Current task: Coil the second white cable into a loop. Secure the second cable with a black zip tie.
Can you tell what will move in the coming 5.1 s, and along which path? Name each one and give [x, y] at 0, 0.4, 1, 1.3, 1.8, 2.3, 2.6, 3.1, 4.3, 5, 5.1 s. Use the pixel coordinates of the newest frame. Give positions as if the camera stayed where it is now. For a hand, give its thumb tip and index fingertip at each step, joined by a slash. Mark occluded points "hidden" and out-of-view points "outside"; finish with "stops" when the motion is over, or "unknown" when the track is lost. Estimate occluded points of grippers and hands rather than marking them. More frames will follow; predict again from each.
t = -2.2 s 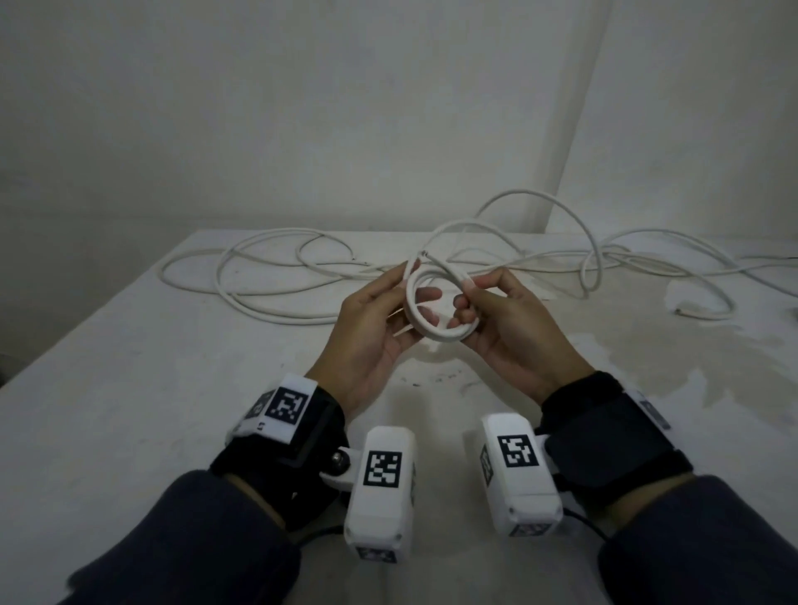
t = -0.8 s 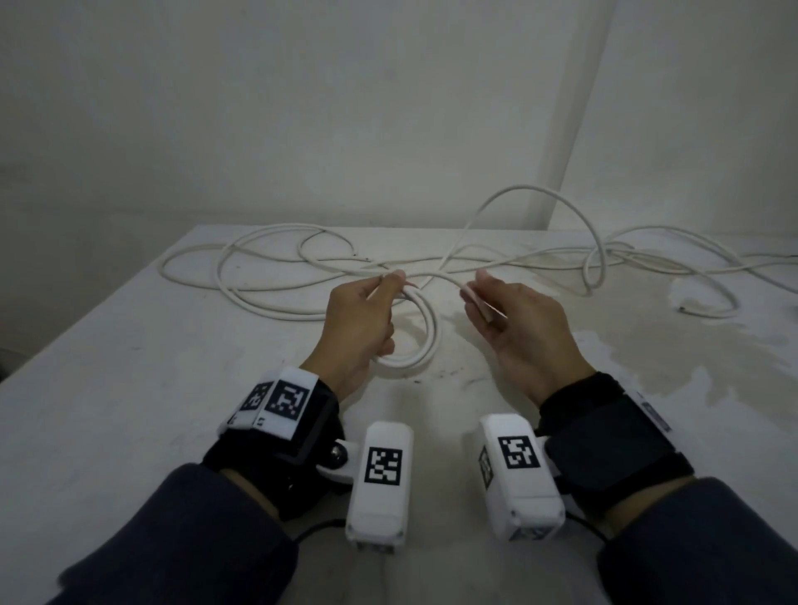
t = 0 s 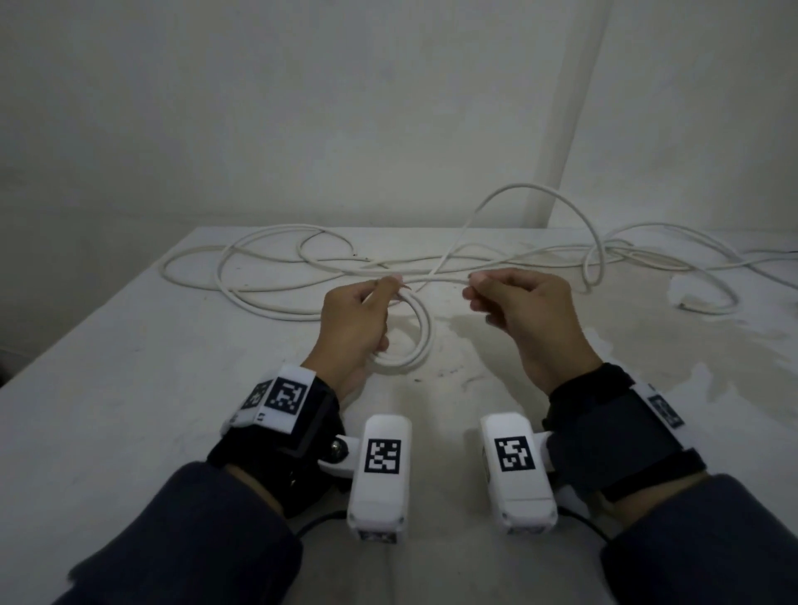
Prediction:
white cable: [401, 324] [403, 320] [409, 322] [449, 310] [448, 342] [444, 348] [434, 342] [434, 345] [525, 372] [559, 367] [558, 367]
left hand: [398, 274]/[407, 297] [384, 272]/[385, 293] [382, 271]/[390, 302] [419, 286]/[429, 290] [427, 299]/[448, 311] [431, 293]/[433, 321] [417, 287]/[424, 315] [419, 290]/[423, 313] [529, 315]/[526, 338] [561, 316]/[561, 335] [560, 316]/[560, 334]
right hand: [474, 277]/[468, 280] [436, 319]/[441, 315] [423, 327]/[455, 317] [458, 292]/[478, 292] [445, 317]/[457, 305] [435, 320]/[443, 302] [440, 312]/[443, 296] [442, 326]/[455, 314] [571, 347]/[574, 348] outside outside

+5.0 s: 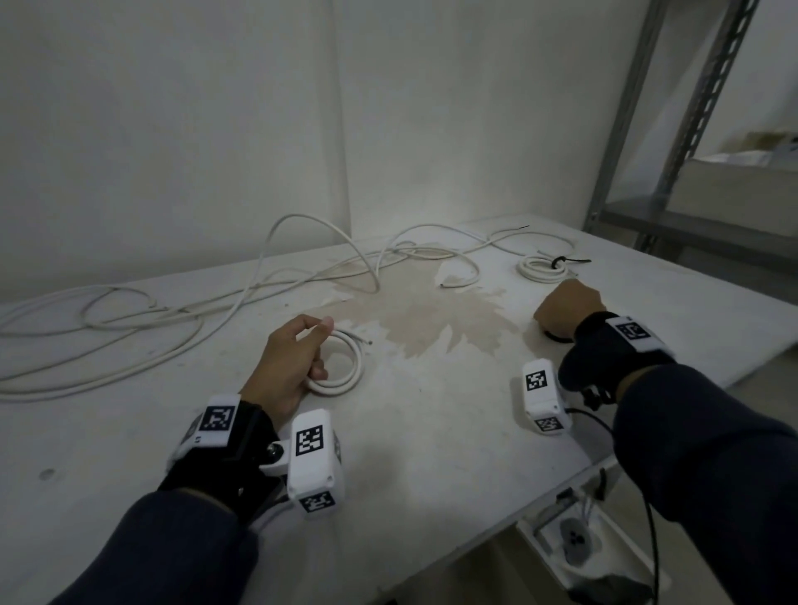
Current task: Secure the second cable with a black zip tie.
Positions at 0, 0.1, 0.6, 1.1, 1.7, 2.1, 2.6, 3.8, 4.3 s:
white cable: [335, 361] [335, 361] [335, 363] [295, 356] [216, 371] [220, 374] [223, 371] stops
black zip tie: [555, 337] [555, 337] [535, 316] [382, 262] [181, 312] [167, 333] [191, 334] [176, 342] [177, 341]
left hand: [330, 319]/[328, 334] [329, 319]/[328, 334] [328, 320]/[328, 334] [286, 316]/[281, 331] [200, 332]/[200, 344] [204, 320]/[211, 339] [201, 324]/[211, 340] [208, 324]/[228, 323] [209, 322]/[229, 322]
right hand: [546, 312]/[554, 317] [537, 309]/[552, 313] [554, 302]/[562, 303] [409, 260]/[412, 254] [227, 312]/[227, 311] [205, 340]/[215, 335] [218, 355]/[222, 341] [218, 335]/[208, 303] [215, 334]/[206, 306]

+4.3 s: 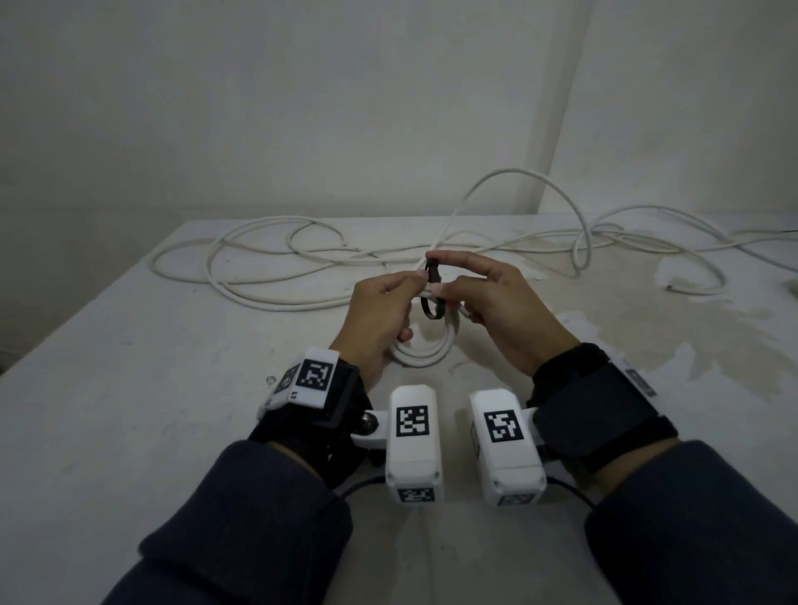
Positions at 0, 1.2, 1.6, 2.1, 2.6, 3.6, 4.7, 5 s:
white cable: [424, 332] [426, 332] [429, 332] [431, 332] [429, 331] [430, 333] [437, 339] [440, 343]
black zip tie: [433, 289] [432, 286] [437, 286] [446, 289] [437, 288] [434, 279] [444, 293] [454, 289]
left hand: [420, 273]/[435, 277] [427, 268]/[438, 259] [432, 266]/[445, 256] [435, 269]/[448, 263] [428, 271]/[445, 270] [424, 274]/[444, 278] [440, 272]/[446, 286] [456, 270]/[460, 295]
right hand: [432, 287]/[425, 256] [433, 277]/[428, 255] [438, 274]/[433, 253] [449, 267]/[441, 251] [439, 273]/[434, 260] [429, 296]/[437, 265] [441, 283]/[446, 279] [457, 272]/[466, 255]

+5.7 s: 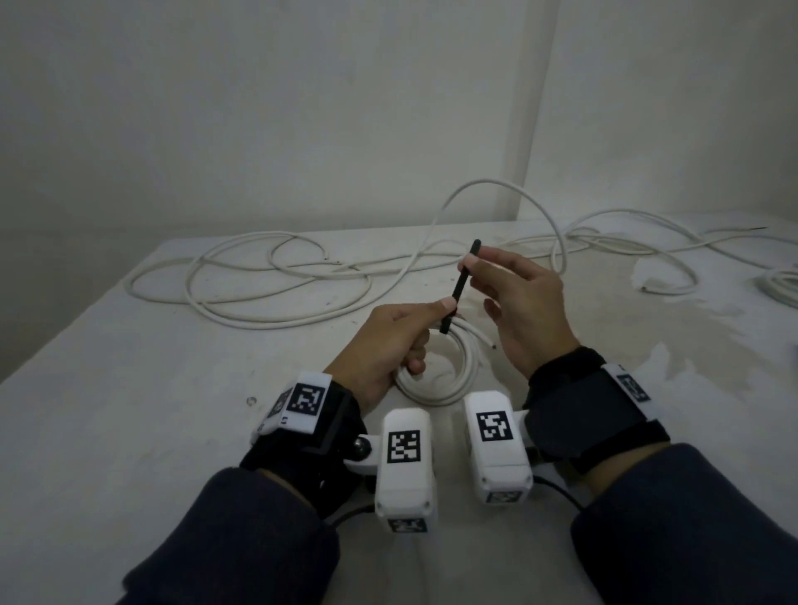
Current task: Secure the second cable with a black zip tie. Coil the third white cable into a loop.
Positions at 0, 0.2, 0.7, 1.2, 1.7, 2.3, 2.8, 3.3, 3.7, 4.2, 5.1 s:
white cable: [438, 364] [436, 354] [437, 355] [470, 357] [646, 296] outside outside stops
black zip tie: [459, 287] [447, 284] [450, 272] [477, 271] [619, 246] outside outside stops
white cable: [293, 324] [293, 324] [293, 324] [293, 324] [293, 324] [377, 282] [391, 276] [383, 299] [405, 283] [448, 189] [261, 279]
left hand: [451, 298]/[459, 319] [442, 292]/[451, 316] [452, 291]/[443, 312] [485, 290]/[469, 314] [655, 232]/[648, 255] [585, 262]/[563, 258] [587, 214]/[610, 220] [553, 368]/[563, 384] [414, 334]/[432, 340] [471, 81]/[496, 95] [247, 268]/[239, 250]
right hand: [466, 260]/[473, 254] [441, 282]/[438, 287] [444, 278]/[446, 282] [476, 276]/[481, 279] [669, 251]/[641, 278] outside outside [596, 258]/[603, 269] [656, 253]/[644, 263] [600, 290]/[599, 284] [508, 282]/[509, 279]

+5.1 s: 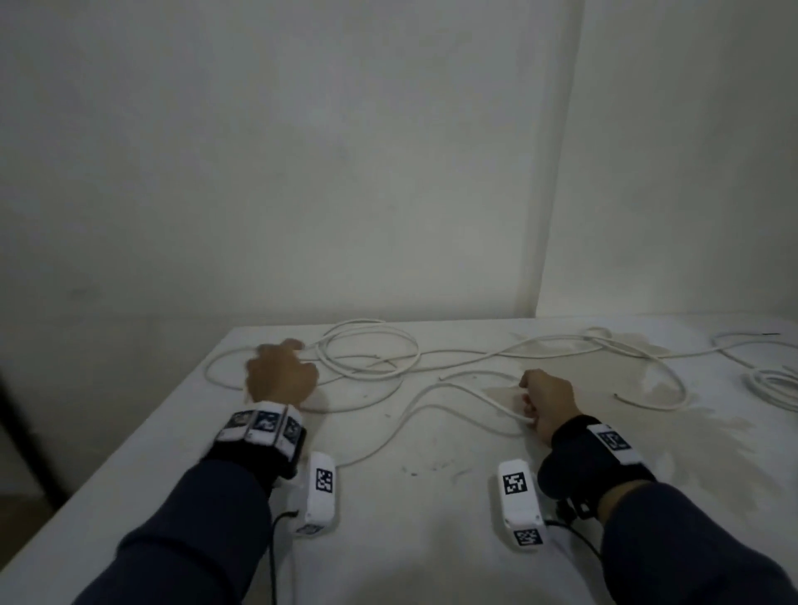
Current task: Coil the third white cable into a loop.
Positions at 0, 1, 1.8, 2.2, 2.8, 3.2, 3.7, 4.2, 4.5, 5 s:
white cable: [305, 362] [308, 340] [342, 333] [363, 329] [366, 324] [369, 335] [376, 346] [378, 352] stops
left hand: [303, 366]/[297, 349] [300, 289]/[303, 279] [451, 387]/[443, 460] [445, 426]/[454, 418] [395, 373]/[396, 369] [410, 394]/[427, 400] [453, 445]/[466, 440] [433, 413]/[444, 400] [441, 422]/[451, 410] [433, 406]/[434, 409]

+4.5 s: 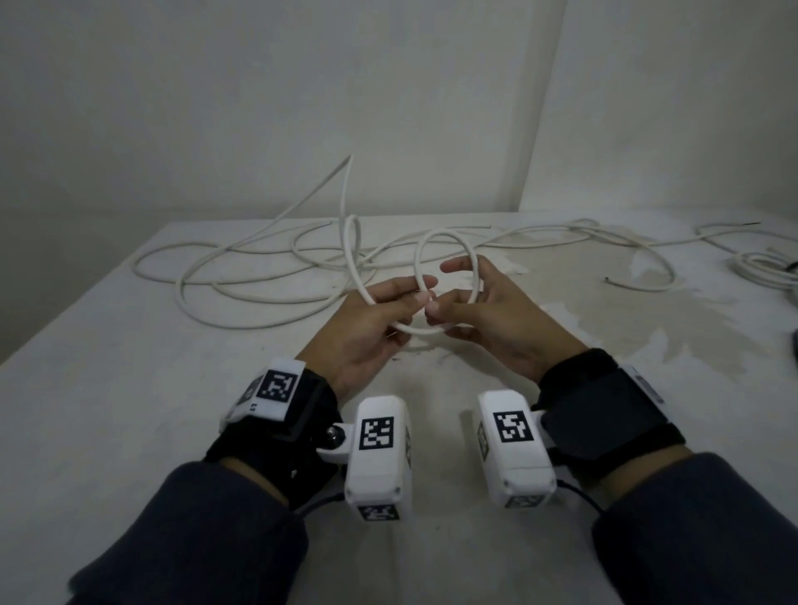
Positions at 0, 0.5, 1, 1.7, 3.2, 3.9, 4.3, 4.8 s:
white cable: [348, 243] [346, 241] [353, 245] [356, 253] [381, 283] [409, 287] [409, 275] [423, 275]
left hand: [425, 297]/[438, 283] [416, 279]/[418, 281] [449, 303]/[453, 300] [432, 266]/[455, 270] [430, 258]/[437, 279] [404, 305]/[418, 349] [394, 292]/[397, 289] [389, 283]/[401, 270]
right hand: [425, 308]/[436, 269] [452, 285]/[453, 243] [473, 250]/[448, 256] [452, 256]/[448, 264] [430, 247]/[423, 281] [540, 236]/[526, 256] [519, 233]/[506, 253] [494, 241]/[471, 254]

